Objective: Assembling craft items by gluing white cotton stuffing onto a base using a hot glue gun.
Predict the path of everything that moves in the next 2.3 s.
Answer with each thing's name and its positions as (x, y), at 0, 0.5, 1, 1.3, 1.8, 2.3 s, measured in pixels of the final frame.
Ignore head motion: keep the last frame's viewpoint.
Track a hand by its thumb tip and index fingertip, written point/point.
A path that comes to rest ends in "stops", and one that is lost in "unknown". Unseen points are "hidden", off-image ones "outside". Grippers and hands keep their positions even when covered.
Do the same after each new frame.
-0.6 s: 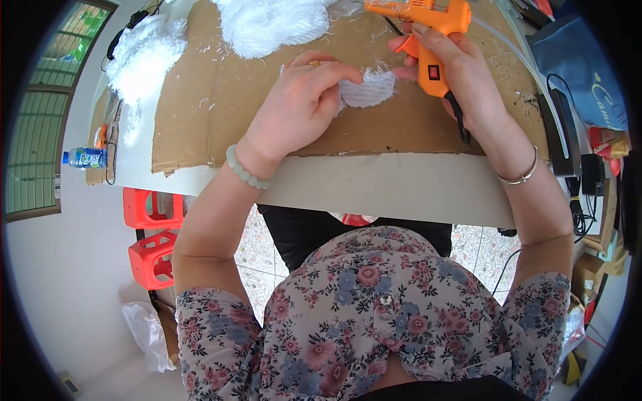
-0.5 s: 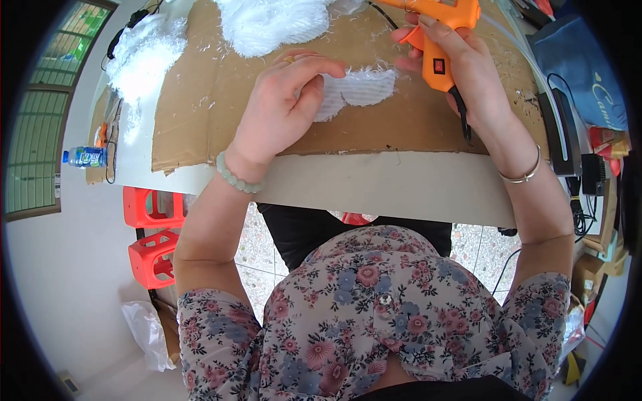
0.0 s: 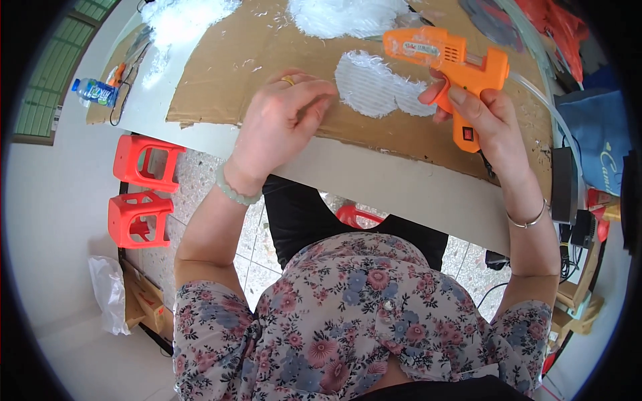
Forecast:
orange hot glue gun: (457, 68) (423, 73) (420, 75) (420, 80) (429, 88) (442, 81)
left hand: (322, 100)/(329, 88) (360, 139)/(366, 118) (360, 139)/(366, 119) (360, 138)/(364, 119) (354, 137)/(360, 122) (322, 100)/(324, 92)
right hand: (455, 88)/(429, 75) (415, 99)/(410, 93) (414, 100)/(411, 98) (417, 109)/(415, 105) (426, 117)/(421, 110) (437, 107)/(425, 98)

